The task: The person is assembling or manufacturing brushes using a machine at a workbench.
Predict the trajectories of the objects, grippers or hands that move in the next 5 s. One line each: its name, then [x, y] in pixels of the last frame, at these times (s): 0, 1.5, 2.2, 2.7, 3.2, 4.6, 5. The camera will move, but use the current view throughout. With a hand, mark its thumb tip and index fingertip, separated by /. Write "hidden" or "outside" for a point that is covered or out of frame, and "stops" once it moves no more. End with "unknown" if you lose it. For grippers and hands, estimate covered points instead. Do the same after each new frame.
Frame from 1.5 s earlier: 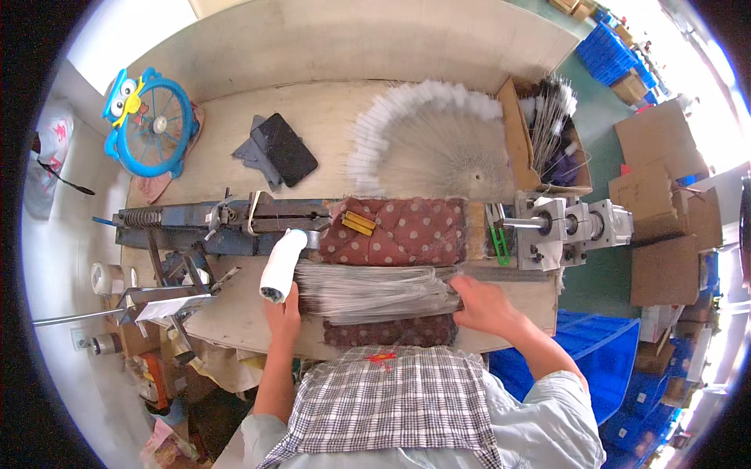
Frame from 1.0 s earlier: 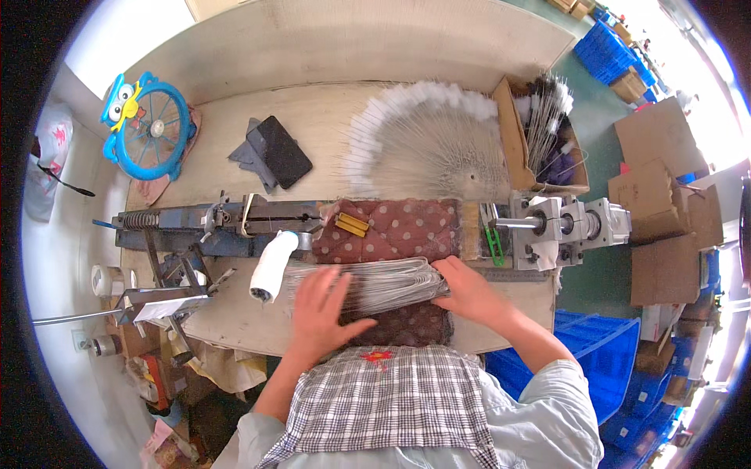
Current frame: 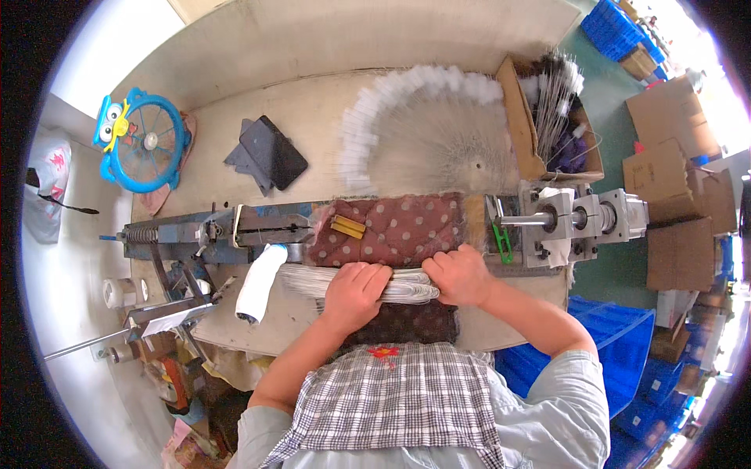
white clamp lever: [259, 284] [259, 284] [259, 284] [259, 284] [331, 268] [324, 267] [324, 267]
yellow bristle comb: [349, 225] [349, 225] [349, 225] [349, 225] hidden [365, 240] [365, 236]
wire brush stem: hidden [517, 247] [396, 223] [391, 229] stops
black dispenser lever: [207, 363] [207, 363] [207, 363] [207, 363] [207, 363] [178, 367] [197, 361]
left hand: [377, 292]/[387, 271] [388, 314]/[386, 302] [435, 197]/[449, 216] [344, 270]/[351, 259] [346, 253]/[338, 271] [180, 349]/[187, 350] [214, 329]/[227, 322]
right hand: [435, 286]/[434, 275] [588, 223]/[579, 208] [491, 222]/[485, 213] [360, 231]/[357, 222] [335, 230]/[339, 223] [378, 243]/[375, 229] [378, 237]/[377, 226]

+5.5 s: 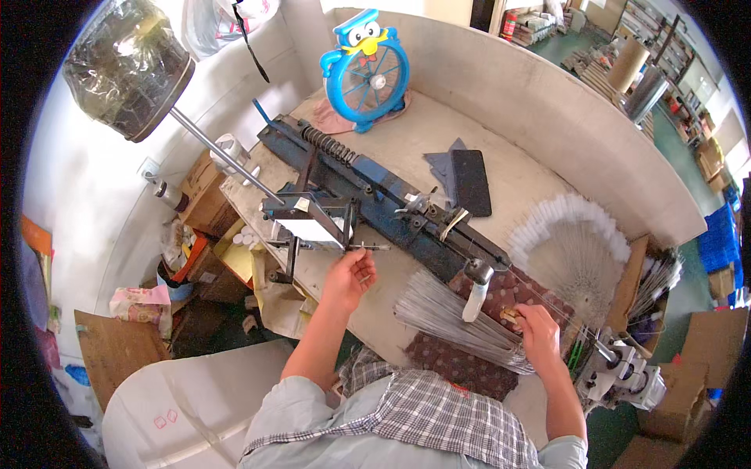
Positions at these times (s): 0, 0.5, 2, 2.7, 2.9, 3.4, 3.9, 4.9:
yellow bristle comb: [509, 314] [548, 287] [517, 283] [517, 275] [517, 273] [519, 276] [521, 277] [510, 288]
tuft of white bristles: [363, 246] [532, 294] [544, 276] [546, 278] [543, 277] [546, 278] [548, 281] [566, 293]
left hand: [360, 250]/[367, 254] [503, 303]/[506, 307] [496, 274]/[508, 275] [501, 279]/[508, 276] [503, 280]/[510, 277] [507, 284]/[513, 277] [506, 283]/[513, 276] [478, 276]/[496, 278]
right hand: [520, 321]/[519, 309] [557, 297]/[558, 287] [513, 289]/[527, 272] [518, 298]/[527, 280] [517, 298]/[526, 280] [524, 302]/[532, 286] [521, 296]/[532, 278] [535, 322]/[542, 315]

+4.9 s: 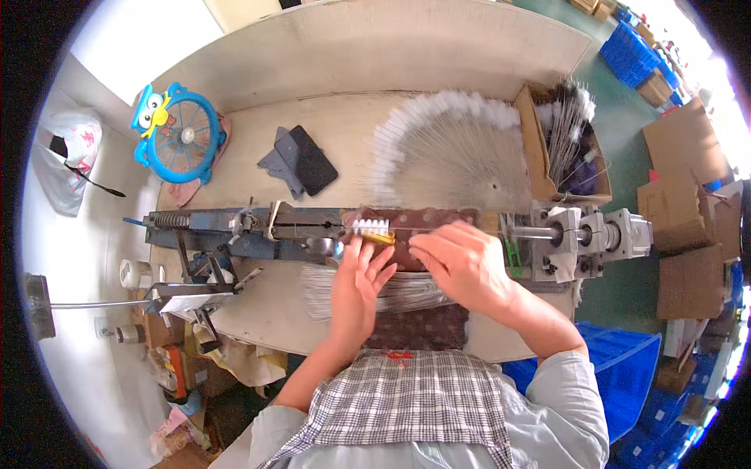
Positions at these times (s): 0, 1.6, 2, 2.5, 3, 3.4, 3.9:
white clamp lever: [338, 251] [338, 251] [338, 251] [338, 251] [365, 266] [351, 263] [357, 267]
wire brush stem: [425, 230] [425, 230] [449, 229] hidden hidden hidden hidden
wire brush stem: hidden [533, 160] [457, 183] [423, 233] stops
tuft of white bristles: [371, 226] [371, 226] [396, 245] hidden hidden hidden hidden
left hand: [333, 249]/[367, 234] [402, 287]/[420, 302] [457, 230]/[455, 224] [412, 270]/[414, 278] [370, 261]/[358, 278] [371, 264]/[370, 266] [248, 284]/[259, 284]
right hand: [420, 258]/[422, 247] [581, 201]/[573, 181] [503, 214]/[505, 209] [381, 240]/[385, 231] [358, 234]/[363, 228] [394, 260]/[387, 250] [386, 255]/[385, 246]

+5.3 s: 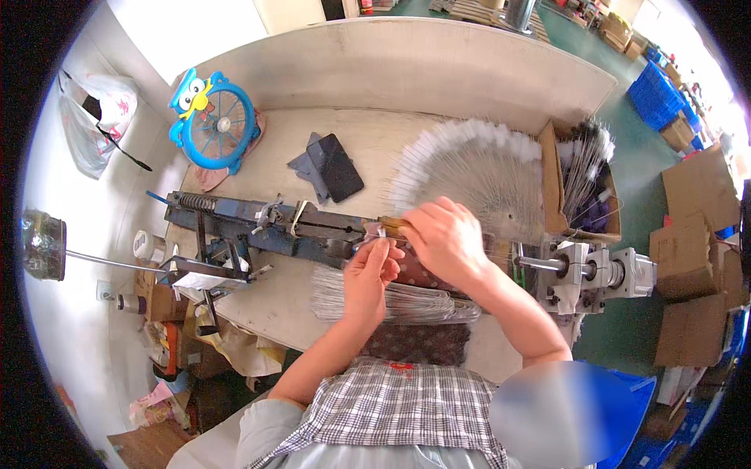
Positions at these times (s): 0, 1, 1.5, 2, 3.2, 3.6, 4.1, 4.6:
yellow bristle comb: [394, 224] [391, 233] [390, 232] [390, 233] [393, 242] [390, 248] [384, 250] [384, 250]
left hand: [381, 242]/[393, 244] [378, 246]/[384, 240] [377, 246]/[384, 238] [383, 246]/[389, 239] [354, 244]/[384, 235] [350, 249]/[386, 241] [194, 312]/[205, 311] [264, 298]/[274, 294]
right hand: [410, 232]/[414, 225] [397, 252]/[393, 236] [403, 256]/[397, 239] [404, 253]/[402, 236] [420, 256]/[422, 240] [425, 261]/[426, 253] [435, 298]/[440, 296] [438, 305]/[444, 300]

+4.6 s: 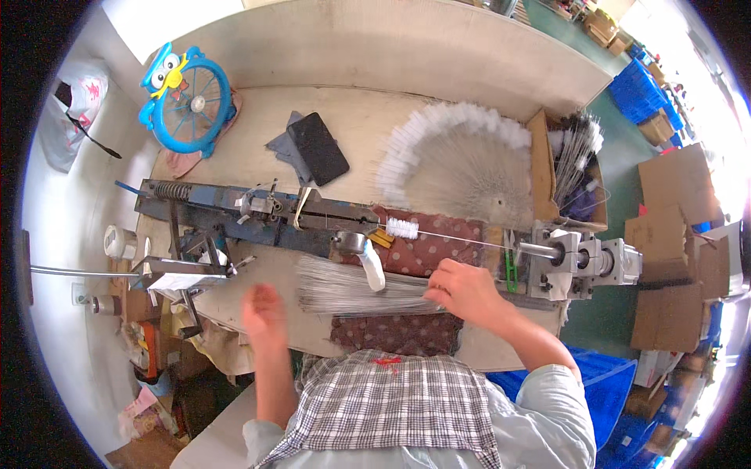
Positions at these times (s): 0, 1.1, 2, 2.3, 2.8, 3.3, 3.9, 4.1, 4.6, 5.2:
white clamp lever: [372, 266] [372, 266] [281, 251] [368, 267] [353, 257] stops
yellow bristle comb: [380, 238] [380, 238] [380, 238] [380, 238] [369, 235] [385, 253] [427, 220] [434, 229] [385, 209] [386, 228]
wire brush stem: hidden [505, 155] [427, 236] [433, 234] stops
tuft of white bristles: [401, 229] [403, 244] hidden hidden hidden hidden hidden hidden hidden hidden
tuft of white bristles: hidden hidden hidden hidden hidden [235, 268] [392, 245] [420, 232] [379, 222] [375, 224]
left hand: [247, 292]/[256, 288] [473, 252]/[473, 232] [291, 244]/[315, 274] [367, 255]/[354, 273] [367, 270]/[353, 259] [231, 272]/[241, 272] [385, 257]/[392, 258] [414, 241]/[420, 241] [374, 231]/[382, 232] [352, 227]/[380, 226]
right hand: [431, 293]/[437, 288] [539, 224]/[532, 213] [366, 228]/[367, 224] [371, 227]/[374, 224] [383, 250]/[378, 237] [404, 259]/[392, 248] [441, 228]/[439, 215] [447, 233]/[442, 220] [403, 218]/[408, 211] [384, 239]/[388, 216]

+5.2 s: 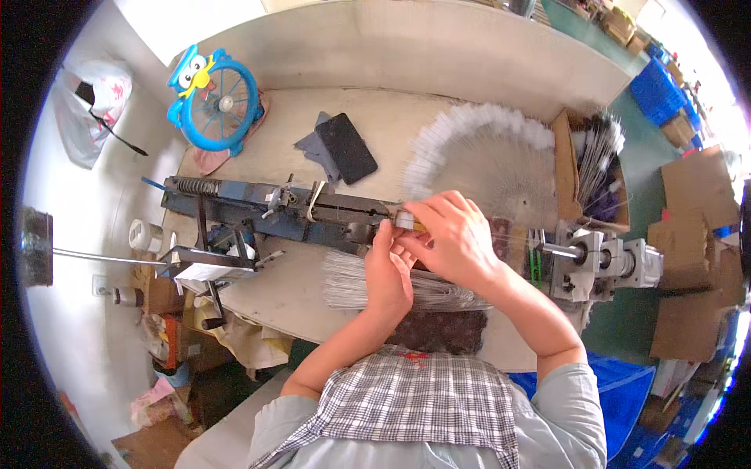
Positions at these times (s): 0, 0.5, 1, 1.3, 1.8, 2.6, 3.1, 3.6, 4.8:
black dispenser lever: [214, 322] [214, 322] [214, 322] [214, 322] [214, 322] [214, 322] [214, 322] [197, 314] [219, 303]
tuft of white bristles: [404, 219] [406, 220] [405, 221] [406, 222] [404, 221] [410, 222] [423, 221] stops
left hand: [380, 223]/[407, 223] [401, 229]/[404, 226] [397, 228]/[403, 222] [403, 230]/[407, 222] [402, 229]/[405, 223] [403, 231]/[406, 222] [374, 244]/[395, 230] [190, 306]/[201, 303] [361, 260]/[395, 276]
right hand: [411, 234]/[415, 212] [427, 240]/[423, 221] [426, 239]/[422, 220] [430, 238]/[428, 218] [423, 236]/[422, 217] [442, 240]/[444, 227] [453, 263]/[455, 255] [441, 289]/[445, 284] [472, 308]/[469, 298]

